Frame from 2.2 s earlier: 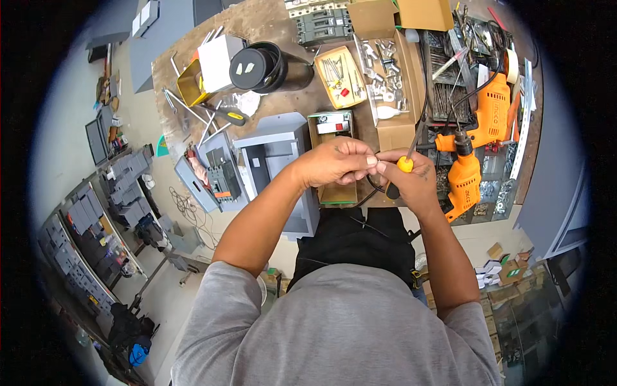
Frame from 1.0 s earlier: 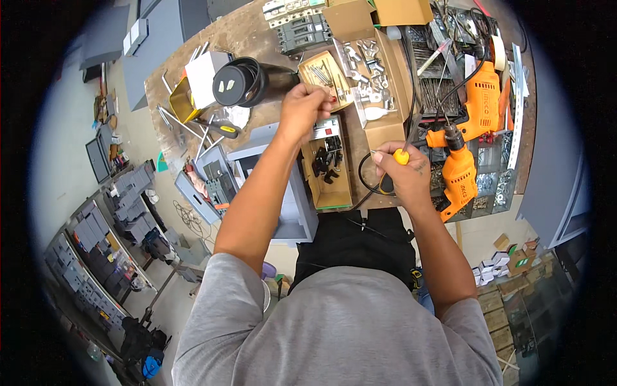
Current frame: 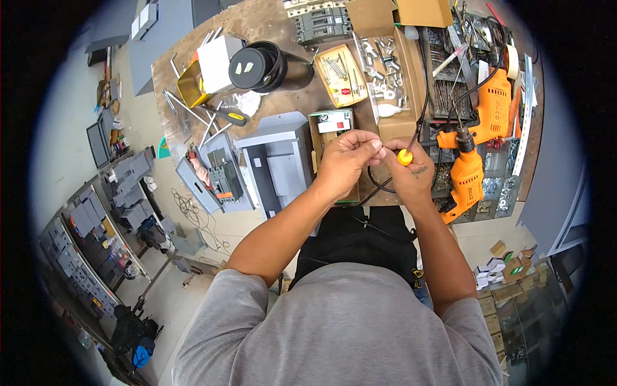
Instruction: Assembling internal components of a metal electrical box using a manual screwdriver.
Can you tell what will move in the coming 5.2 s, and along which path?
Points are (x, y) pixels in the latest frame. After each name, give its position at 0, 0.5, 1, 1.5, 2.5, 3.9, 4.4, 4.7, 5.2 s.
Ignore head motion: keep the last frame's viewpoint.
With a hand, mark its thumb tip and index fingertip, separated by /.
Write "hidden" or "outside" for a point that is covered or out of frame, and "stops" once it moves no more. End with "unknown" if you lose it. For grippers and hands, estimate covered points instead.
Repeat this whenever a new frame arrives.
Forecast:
yellow and black screwdriver: (405, 157) (399, 143) (384, 151) (401, 141) (440, 105) (495, 98) (469, 72) (437, 63) (414, 45)
small yellow terminal lug: hidden (372, 139) (355, 144) (373, 133) (418, 117) (479, 120) (455, 91) (423, 85) (367, 69)
small metal screw: (382, 147) (369, 137) (351, 141) hidden hidden hidden hidden hidden (372, 66)
left hand: (376, 141)/(378, 141) (369, 126)/(373, 130) (302, 81)/(302, 82) (306, 70)/(305, 63) (413, 107)/(416, 105) (473, 114)/(475, 112) (453, 94)/(449, 88) (425, 88)/(427, 84) (370, 69)/(374, 69)
right hand: (383, 152)/(387, 146) (376, 143)/(376, 138) (362, 150)/(364, 145) (377, 139)/(379, 134) (428, 113)/(422, 109) (486, 115)/(483, 112) (464, 92)/(460, 89) (433, 80)/(429, 77) (425, 58)/(401, 38)

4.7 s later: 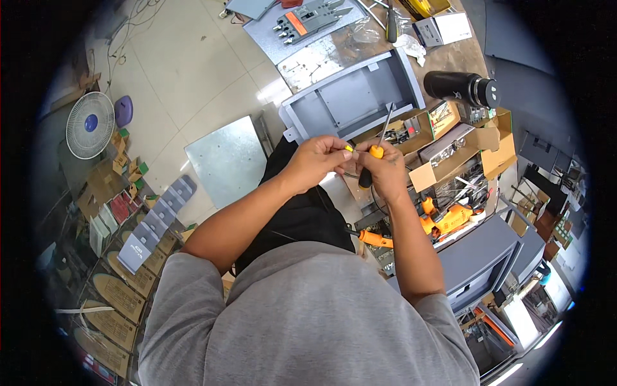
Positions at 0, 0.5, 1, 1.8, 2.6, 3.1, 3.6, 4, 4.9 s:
yellow and black screwdriver: (376, 152) (381, 127) (385, 144) (355, 142) (343, 125) (335, 121) (333, 119) (325, 110) (312, 97)
small yellow terminal lug: (349, 149) (337, 96) (351, 97) (327, 106) (315, 102) hidden hidden hidden hidden
small metal screw: hidden (342, 99) (357, 101) (331, 103) (317, 101) (313, 100) (316, 101) (316, 98) hidden
left hand: (348, 152)/(352, 151) (338, 99)/(340, 102) (353, 100)/(354, 102) (326, 94)/(328, 101) (314, 98)/(318, 101) (312, 101)/(313, 103) (315, 100)/(319, 104) (321, 100)/(324, 106) (313, 99)/(317, 99)
right hand: (358, 155)/(358, 150) (374, 141)/(382, 114) (388, 161)/(391, 137) (360, 156)/(362, 133) (353, 142)/(355, 126) (345, 140)/(347, 124) (340, 138)/(343, 121) (332, 126)/(333, 108) (310, 105)/(320, 90)

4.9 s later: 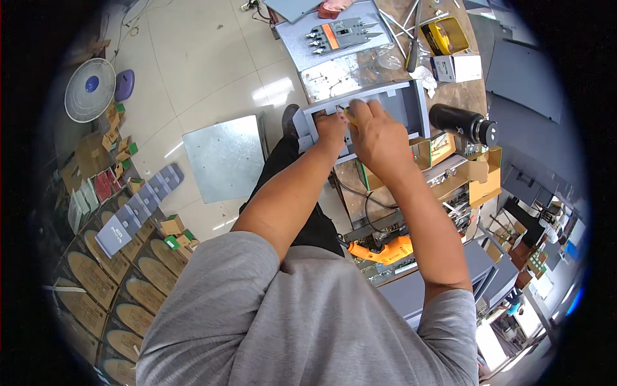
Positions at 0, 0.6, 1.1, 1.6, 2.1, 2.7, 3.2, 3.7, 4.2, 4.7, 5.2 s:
yellow and black screwdriver: (349, 115) (362, 111) (358, 121) (364, 110) (356, 109) (363, 110) (358, 109) (366, 107) stops
left hand: (331, 110)/(335, 111) (350, 109)/(347, 108) (340, 113)/(334, 105) (353, 108)/(351, 103) (343, 111)/(343, 107) (353, 105)/(353, 106) (346, 105)/(344, 101) (344, 103)/(340, 105) (351, 103)/(348, 102) (347, 105)/(341, 101) (350, 101)/(349, 100)
right hand: (346, 121)/(357, 110) (366, 124)/(373, 111) (368, 144)/(365, 129) (359, 116)/(374, 108) (361, 120)/(372, 106) (357, 122)/(367, 100) (362, 120)/(362, 94) (370, 114)/(378, 95) (367, 117)/(380, 102) (367, 122)/(373, 105) (363, 120)/(372, 104)

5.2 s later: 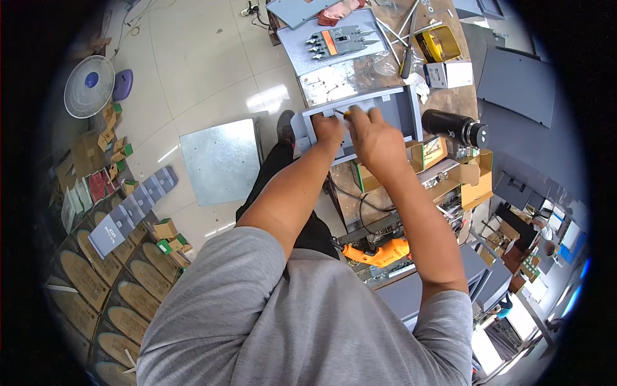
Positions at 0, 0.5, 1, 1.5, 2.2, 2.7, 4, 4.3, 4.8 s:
yellow and black screwdriver: (348, 115) (345, 115) (342, 114) (345, 113) (340, 113) (351, 115) (315, 115) (330, 110) (333, 107)
left hand: (334, 110)/(333, 108) (331, 109)/(329, 107) (328, 112)/(327, 110) (327, 114)/(323, 112) (329, 109)/(327, 105) (335, 111)/(333, 104) (309, 111)/(305, 106) (317, 111)/(317, 109) (323, 109)/(321, 108)
right hand: (346, 125)/(356, 108) (342, 126)/(351, 106) (342, 125)/(350, 106) (345, 121)/(360, 102) (340, 123)/(354, 106) (348, 125)/(360, 112) (325, 129)/(322, 114) (334, 124)/(339, 112) (335, 117)/(344, 112)

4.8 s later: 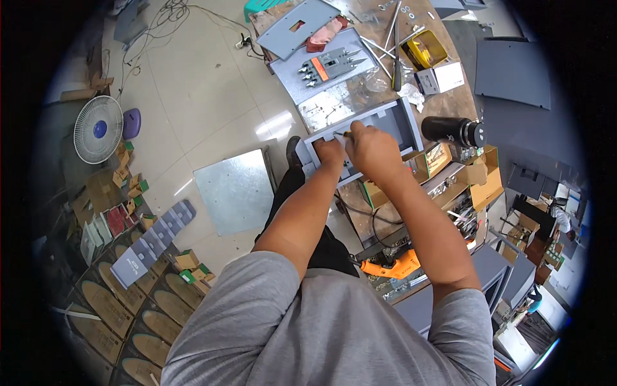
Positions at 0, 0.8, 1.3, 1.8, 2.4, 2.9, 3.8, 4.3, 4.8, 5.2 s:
yellow and black screwdriver: (348, 135) (355, 134) (360, 221) (351, 227) (375, 227) (347, 216) (294, 232) (335, 233) (337, 215) (332, 215)
open gray metal electrical box: (365, 132) (365, 132) (328, 117) (332, 103) (332, 103) (332, 103) (332, 103) (332, 103) (303, 119) (294, 115)
left hand: (334, 133)/(332, 132) (303, 129)/(305, 130) (307, 157)/(306, 146) (327, 284)/(350, 281) outside (336, 158)/(342, 152) (350, 116)/(348, 115) (274, 123)/(271, 122) (269, 134)/(267, 134) (258, 127)/(256, 126)
right hand: (351, 144)/(359, 138) (372, 143)/(372, 134) (348, 221)/(344, 226) (339, 221)/(338, 226) (374, 216)/(361, 220) (356, 207)/(348, 203) (296, 221)/(293, 219) (334, 223)/(331, 221) (327, 208)/(325, 205) (323, 207)/(322, 204)

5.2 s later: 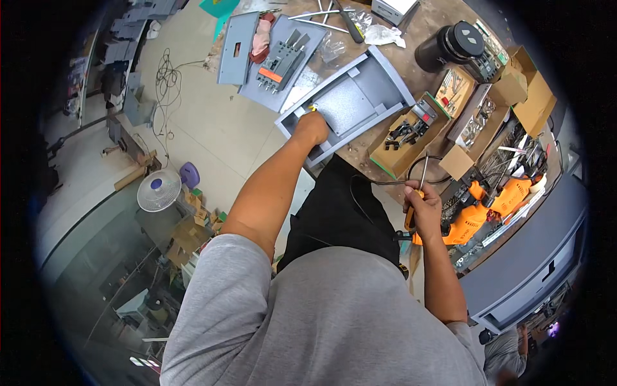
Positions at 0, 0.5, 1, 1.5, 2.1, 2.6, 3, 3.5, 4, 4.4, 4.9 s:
yellow and black screwdriver: (419, 194) (395, 186) (406, 172) (402, 161) (410, 133) (413, 125) (416, 120) stops
open gray metal electrical box: (345, 104) (324, 95) (333, 72) (342, 74) (372, 87) (371, 87) (371, 85) (371, 82) (375, 83) (378, 85) (380, 86)
left hand: (318, 128)/(317, 127) (301, 117)/(298, 119) (300, 93)/(297, 93) (312, 92)/(313, 97) (342, 83)/(345, 103) (343, 87)/(346, 109) (345, 87)/(344, 107) (347, 82)/(349, 106) (352, 81)/(354, 105) (355, 84)/(353, 106) (357, 85)/(354, 107)
right hand: (408, 188)/(406, 185) (382, 186)/(384, 183) (391, 168)/(399, 160) (405, 186)/(408, 151) (422, 165)/(419, 132) (427, 160)/(424, 132) (430, 153)/(428, 126) (431, 153)/(427, 128) (428, 153)/(425, 126) stops

